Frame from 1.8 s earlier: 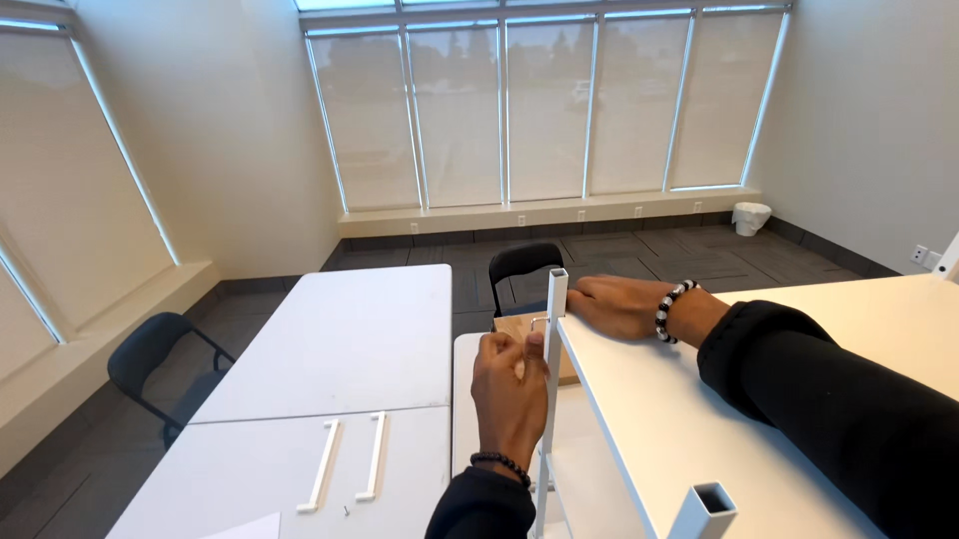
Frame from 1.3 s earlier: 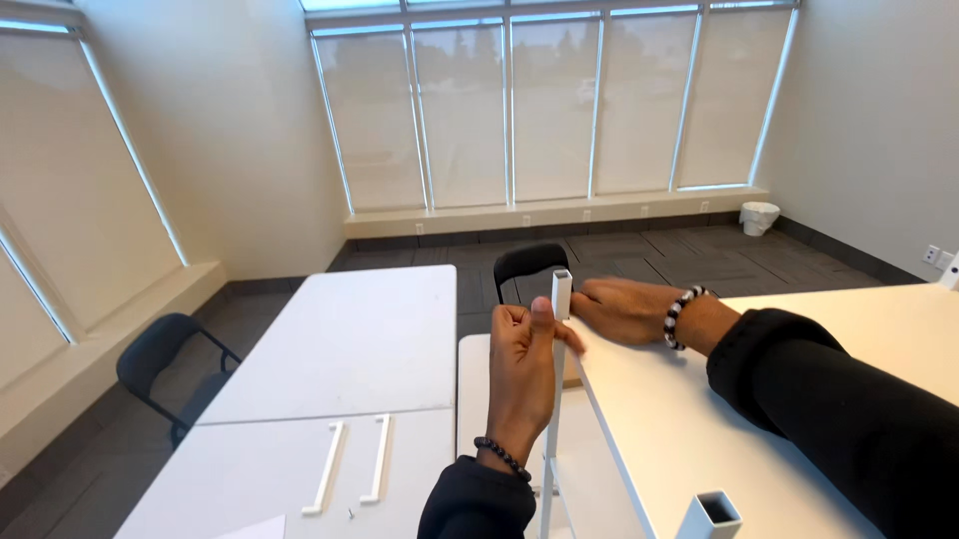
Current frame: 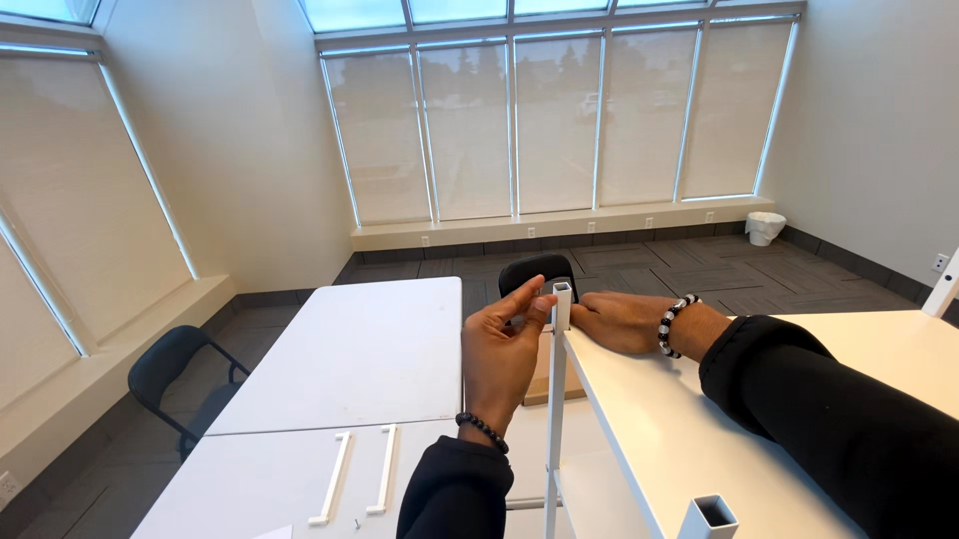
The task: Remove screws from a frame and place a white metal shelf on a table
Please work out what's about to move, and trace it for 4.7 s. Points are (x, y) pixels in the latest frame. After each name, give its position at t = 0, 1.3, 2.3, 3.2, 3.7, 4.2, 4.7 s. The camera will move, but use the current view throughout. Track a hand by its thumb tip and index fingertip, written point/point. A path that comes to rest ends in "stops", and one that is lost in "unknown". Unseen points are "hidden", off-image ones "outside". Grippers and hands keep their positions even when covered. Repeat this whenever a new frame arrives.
small metal hex key: (542, 317) (540, 349) (532, 321) (531, 318) (515, 362) (520, 353) (537, 330)
white metal shelf panel: (767, 443) (766, 442) (770, 443) (762, 431) (755, 430) (759, 431) (747, 410)
left hand: (548, 301)/(541, 277) (539, 361)/(546, 321) (534, 295)/(548, 329) (542, 324)/(534, 311) (504, 347)/(525, 339) (517, 354)/(536, 356) (542, 332)/(539, 326)
right hand: (563, 306)/(599, 319) (564, 298)/(583, 328) (566, 297)/(584, 327) (561, 302)/(592, 326) (569, 299)/(598, 335) (601, 308)/(625, 338) (600, 297)/(635, 319)

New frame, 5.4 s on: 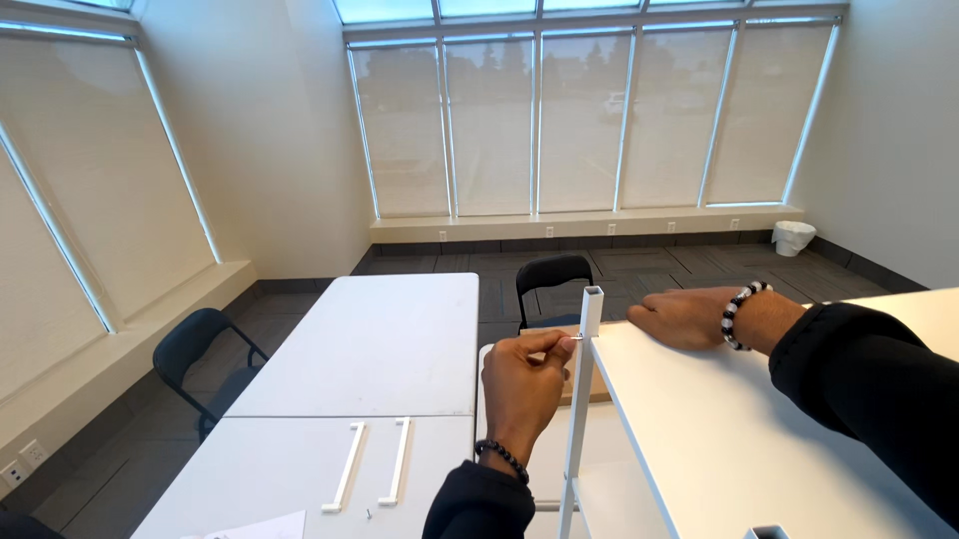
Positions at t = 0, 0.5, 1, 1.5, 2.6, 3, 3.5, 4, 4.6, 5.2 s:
small metal hex key: (568, 340) (568, 377) (569, 353) (558, 338) (558, 310) (563, 331) (557, 340) (564, 363) (566, 337) (562, 336)
white metal shelf panel: (787, 436) (789, 440) (797, 434) (803, 428) (794, 423) (792, 420) (795, 424) stops
left hand: (573, 341)/(569, 333) (570, 342)/(567, 331) (567, 349)/(570, 333) (550, 333)/(549, 325) (559, 323)/(553, 304) (575, 333)/(548, 285) (563, 351)/(542, 314) (551, 357)/(584, 337) (565, 311)/(552, 299) (554, 342)/(553, 335)

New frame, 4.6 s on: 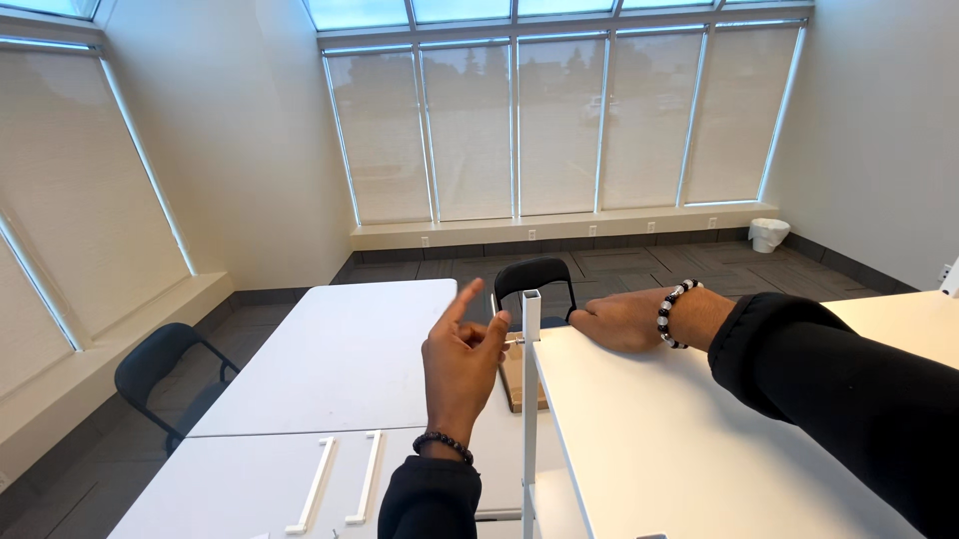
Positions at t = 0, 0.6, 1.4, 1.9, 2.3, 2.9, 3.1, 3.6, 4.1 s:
small metal hex key: (508, 343) (504, 342) (499, 349) (493, 461) (533, 460) (526, 510) (515, 519) (524, 512) outside
white metal shelf panel: (746, 424) (738, 426) (736, 430) (716, 461) (722, 496) (719, 526) (719, 520) (748, 484) outside
left hand: (504, 317)/(494, 304) (496, 349)/(496, 341) (510, 356)/(507, 333) (489, 426)/(478, 438) (524, 419)/(508, 432) (518, 470)/(508, 483) (508, 478)/(499, 490) (501, 460)/(488, 469) outside
right hand: (573, 310)/(600, 343) (574, 313)/(610, 340) (570, 314)/(605, 344) (573, 315)/(600, 338) (567, 364)/(581, 396) (553, 404)/(573, 437) (551, 388)/(579, 420) (603, 291)/(616, 329) (693, 245)/(741, 286)

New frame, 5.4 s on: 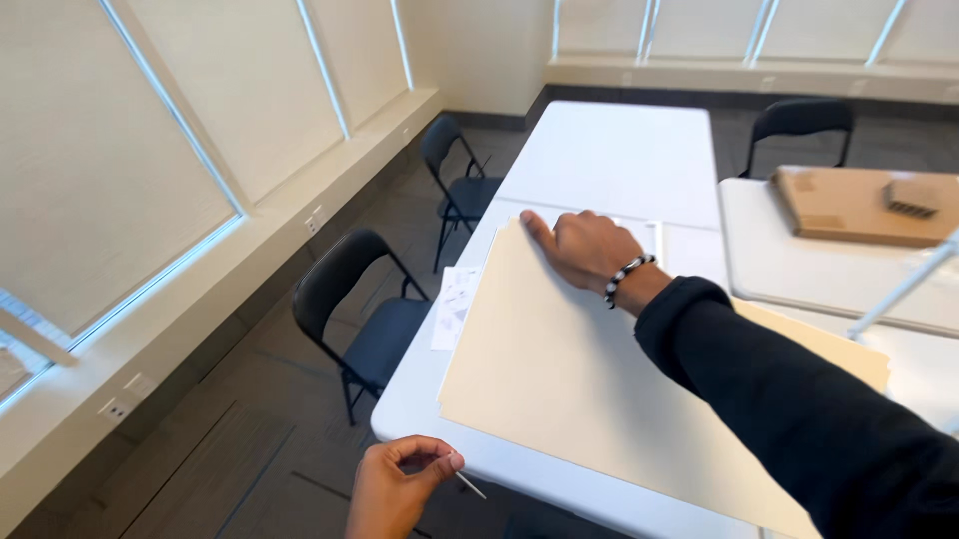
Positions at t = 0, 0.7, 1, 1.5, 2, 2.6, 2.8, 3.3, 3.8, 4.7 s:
small metal hex key: (469, 484) (414, 427) (411, 427) (407, 426) (402, 426) (404, 413) (406, 409) (492, 362) (529, 359) (587, 327)
white metal shelf panel: (644, 389) (540, 420) (527, 437) (524, 447) (523, 450) (519, 445) (518, 448) (520, 435) stops
left hand: (463, 452)/(455, 464) (414, 417)/(405, 423) (407, 426)/(395, 433) (409, 453)/(401, 448) (405, 423)/(398, 422) (407, 406)/(400, 409) (409, 402)/(401, 405) (490, 356)/(485, 363) (527, 352)/(530, 359) (518, 370)/(520, 324)
right hand: (526, 214)/(573, 260) (426, 311)/(451, 338) (426, 330)/(447, 353) (443, 344)/(450, 344) (549, 419)/(582, 400) (562, 434)/(602, 422) (561, 434)/(602, 423) (501, 389)/(505, 382) (540, 375)/(538, 376) (589, 336)/(590, 342)

